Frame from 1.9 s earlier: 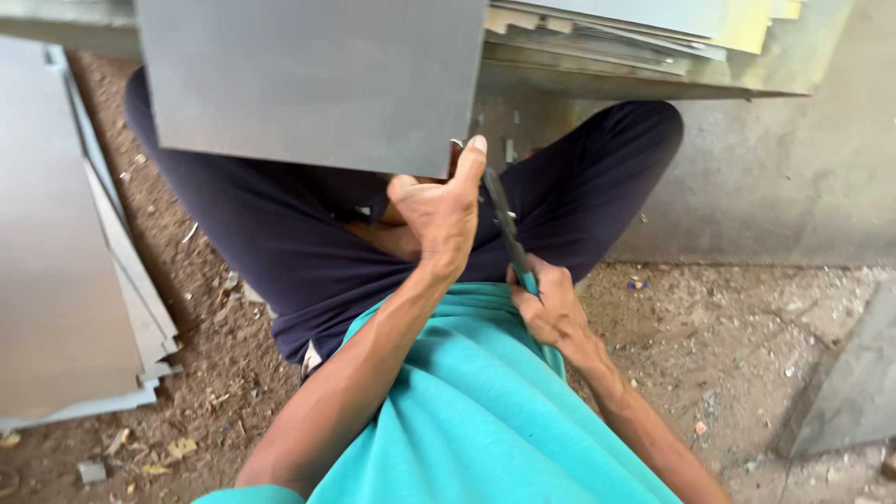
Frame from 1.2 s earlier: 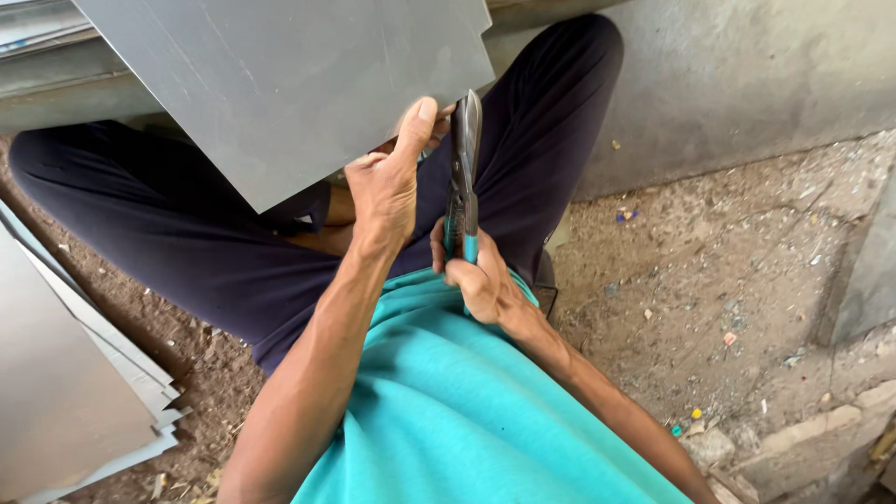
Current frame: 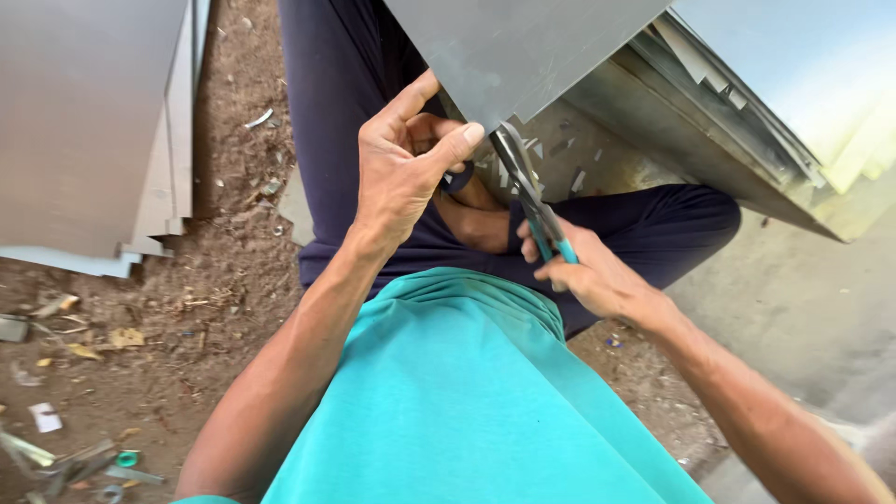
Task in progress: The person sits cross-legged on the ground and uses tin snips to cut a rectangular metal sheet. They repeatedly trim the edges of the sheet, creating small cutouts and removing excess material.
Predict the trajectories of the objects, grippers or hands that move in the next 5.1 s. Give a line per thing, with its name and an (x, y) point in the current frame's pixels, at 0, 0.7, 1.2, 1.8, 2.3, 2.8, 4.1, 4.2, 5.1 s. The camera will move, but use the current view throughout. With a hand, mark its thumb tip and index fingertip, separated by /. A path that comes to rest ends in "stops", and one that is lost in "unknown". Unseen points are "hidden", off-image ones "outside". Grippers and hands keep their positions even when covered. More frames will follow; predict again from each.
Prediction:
tin snips with teal handles: (532, 199) (552, 203) (568, 254) (534, 246) (511, 222) (528, 254) (515, 202) (531, 214) (531, 183)
rectangular gray metal sheet: (515, 42) (516, 46) (538, 39) (521, 48) (640, 105) (631, 44) (240, 63) stops
rectangular gray metal sheet: (791, 63) (791, 63) (791, 63) (791, 63) (791, 63) (791, 63) outside outside (675, 11)
left hand: (476, 138)/(455, 74) (500, 157)/(496, 121) (539, 150)/(512, 141) outside (498, 152)/(471, 127) (530, 79)/(502, 112) outside outside (433, 137)/(392, 119)
right hand: (545, 277)/(526, 241) (569, 261)/(565, 251) (564, 323)/(553, 298) (540, 321)/(525, 295) (519, 294)/(503, 267) (528, 313)/(523, 309) (512, 266)/(510, 260) (531, 273)/(531, 266) (588, 242)/(560, 227)

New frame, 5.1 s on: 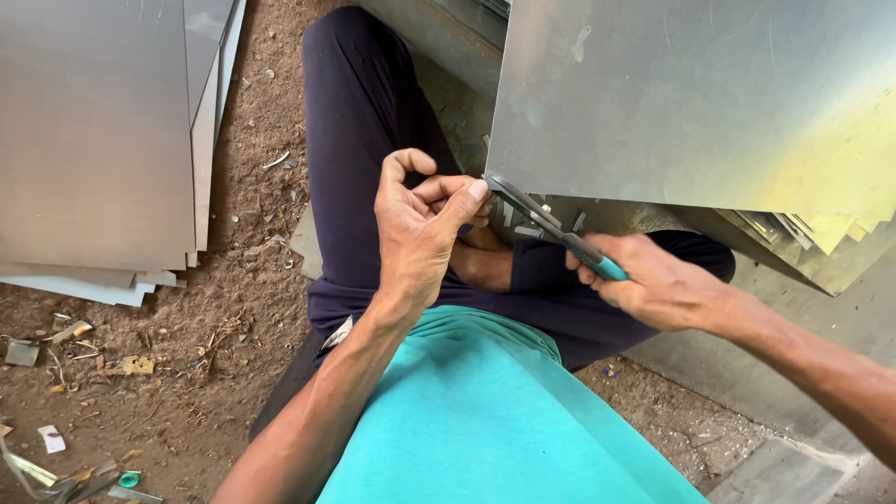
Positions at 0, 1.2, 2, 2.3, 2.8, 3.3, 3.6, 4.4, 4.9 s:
tin snips with teal handles: (554, 230) (575, 280) (578, 263) (608, 297) (621, 270) (607, 272) (567, 276) (546, 242) (549, 242)
rectangular gray metal sheet: (700, 98) (712, 149) (723, 183) (697, 127) (642, 100) (629, 88) (613, 106) (620, 113) (605, 118)
left hand: (475, 187)/(436, 168) (580, 157)/(583, 153) (634, 129)/(599, 152) (649, 151)/(621, 182) (660, 211)/(648, 207) (660, 194)/(649, 188) (540, 140)/(525, 138) (528, 191)/(521, 189) (528, 204)/(521, 204)
right hand: (608, 287)/(580, 271) (571, 349)/(556, 319) (555, 316)/(548, 316) (573, 349)/(566, 321) (590, 318)/(582, 298) (576, 329)/(564, 313) (568, 348)/(549, 311) (553, 309)/(538, 283) (562, 308)/(544, 285)

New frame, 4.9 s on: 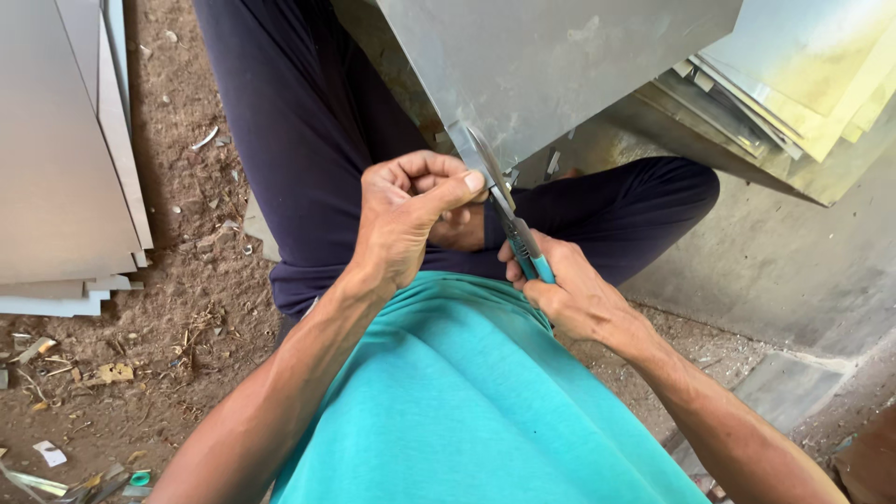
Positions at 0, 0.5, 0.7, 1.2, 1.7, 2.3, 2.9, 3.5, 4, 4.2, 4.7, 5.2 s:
tin snips with teal handles: (510, 213) (508, 206) (511, 200) (555, 245) (596, 230) (605, 224) (584, 228) (572, 224) (550, 268) (542, 259) (546, 223) (541, 226)
rectangular gray metal sheet: (546, 63) (538, 61) (535, 62) (554, 44) (586, 22) (584, 39) (597, 22) (601, 22) (516, 23) (513, 16) (537, 36) (542, 19)
left hand: (473, 176)/(467, 177) (476, 178)/(471, 185) (469, 169)/(464, 170) (498, 89)/(494, 94) (640, 176)/(629, 171) (635, 178)/(627, 169) (634, 166)/(621, 155) (645, 168)/(629, 160) (494, 126)/(486, 126) (492, 127)/(486, 142) (509, 169)/(479, 117) (503, 163)/(487, 139)
right hand: (529, 284)/(509, 260) (537, 282)/(523, 268) (534, 268)/(528, 265) (539, 306)/(532, 300) (554, 282)/(549, 242) (563, 269)/(552, 262) (555, 290)/(547, 249) (543, 289)/(534, 270) (546, 335)/(533, 310) (551, 327)/(536, 303) (570, 299)/(547, 268) (580, 282)/(572, 280)

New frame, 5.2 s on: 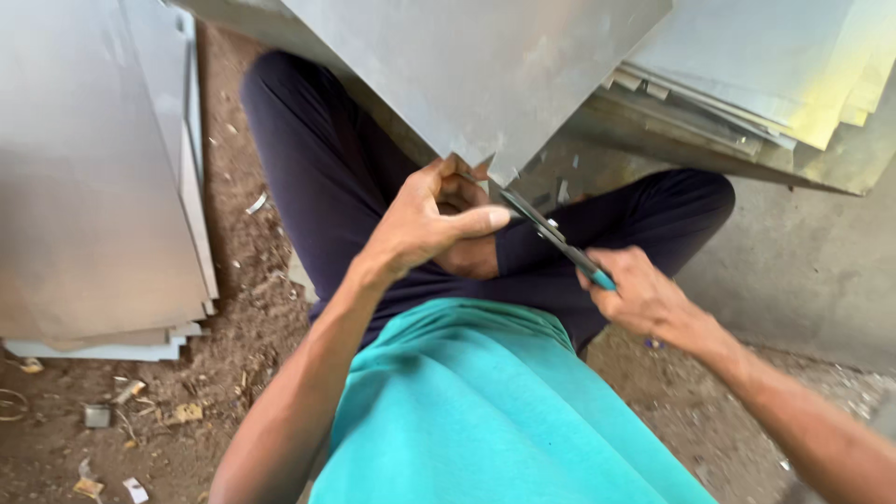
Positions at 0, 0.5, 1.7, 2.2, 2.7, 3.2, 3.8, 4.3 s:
tin snips with teal handles: (553, 237) (549, 264) (489, 226) (570, 235) (568, 218) (556, 211) (606, 241) (594, 225)
rectangular gray metal sheet: (483, 63) (535, 3) (547, 79) (463, 86) (452, 98) (401, 67) (515, 84) (513, 88)
left hand: (486, 187)/(471, 168) (460, 143)/(486, 146) (404, 92)/(396, 151) (549, 149)/(556, 151) (551, 151)/(558, 145) (526, 120)/(516, 129) (551, 147)/(554, 146) (600, 158)/(602, 156)
right hand: (600, 286)/(593, 285) (567, 325)/(563, 324) (507, 288)/(506, 288) (546, 306)/(533, 266) (552, 284)/(543, 268) (578, 262)/(578, 254) (574, 304)/(563, 281) (562, 282)/(554, 273)

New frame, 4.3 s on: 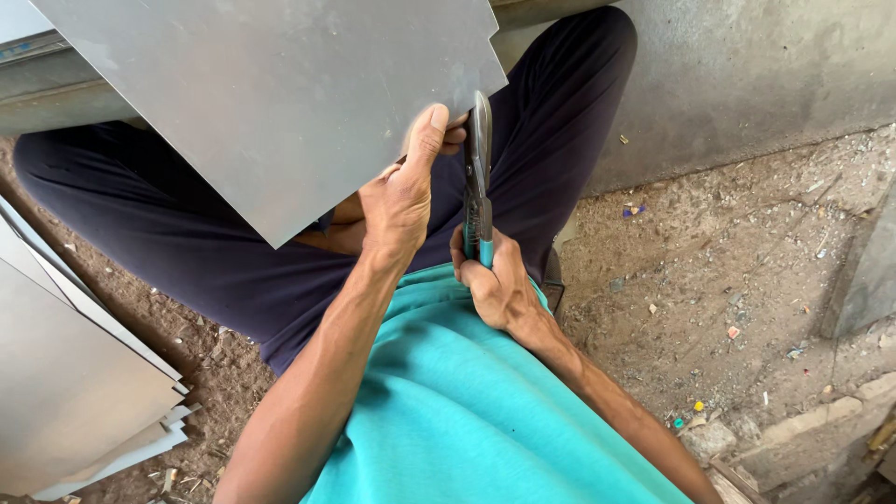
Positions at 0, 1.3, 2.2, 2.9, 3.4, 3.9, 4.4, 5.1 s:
tin snips with teal handles: (479, 186) (381, 268) (385, 263) (407, 238) (287, 277) (288, 321) (424, 245) (382, 256)
rectangular gray metal sheet: (280, 91) (231, 150) (352, 91) (272, 26) (90, 234) (29, 387) stops
rectangular gray metal sheet: (462, 9) (462, 9) (462, 9) (462, 9) (462, 9) (462, 9) outside (318, 79)
left hand: (439, 119)/(448, 108) (268, 327)/(206, 274) (256, 271)/(235, 244) (175, 244)/(170, 216) (31, 478)/(21, 460) outside (165, 290)/(166, 272) (228, 358)/(200, 367)
right hand: (467, 268)/(459, 256) (453, 313)/(434, 298) (447, 329)/(414, 303) (455, 293)/(452, 290) (355, 335)/(350, 329) (364, 354)/(361, 349) (480, 288)/(459, 277) (464, 276)/(459, 271)

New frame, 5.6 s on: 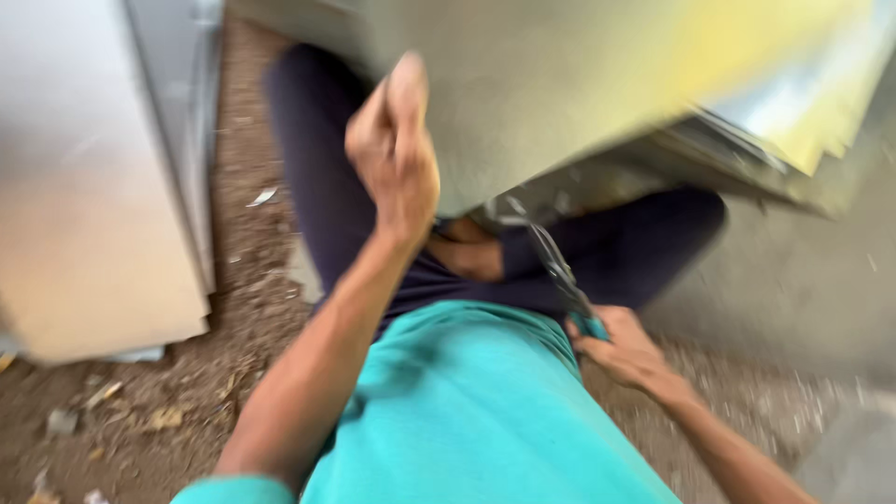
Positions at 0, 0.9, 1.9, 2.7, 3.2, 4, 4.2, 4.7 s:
tin snips with teal handles: (563, 277) (522, 235) (590, 241) (542, 272) (518, 229) (530, 251) (548, 254) (580, 258)
rectangular gray metal sheet: (588, 77) (582, 127) (532, 55) (524, 84) (524, 103) (529, 101) (515, 75) (578, 16)
left hand: (417, 76)/(429, 119) (481, 163)/(485, 160) (629, 157)/(621, 163) (502, 133)/(493, 121) (488, 184)/(465, 125) (472, 165)/(461, 149) (479, 158)/(460, 139) (585, 166)/(582, 168)
right hand: (577, 333)/(576, 334) (538, 296)/(525, 285) (564, 297)/(556, 274) (552, 337)/(526, 302) (540, 297)/(508, 254) (543, 305)/(537, 301) (544, 312)/(535, 309) (553, 313)/(544, 285)

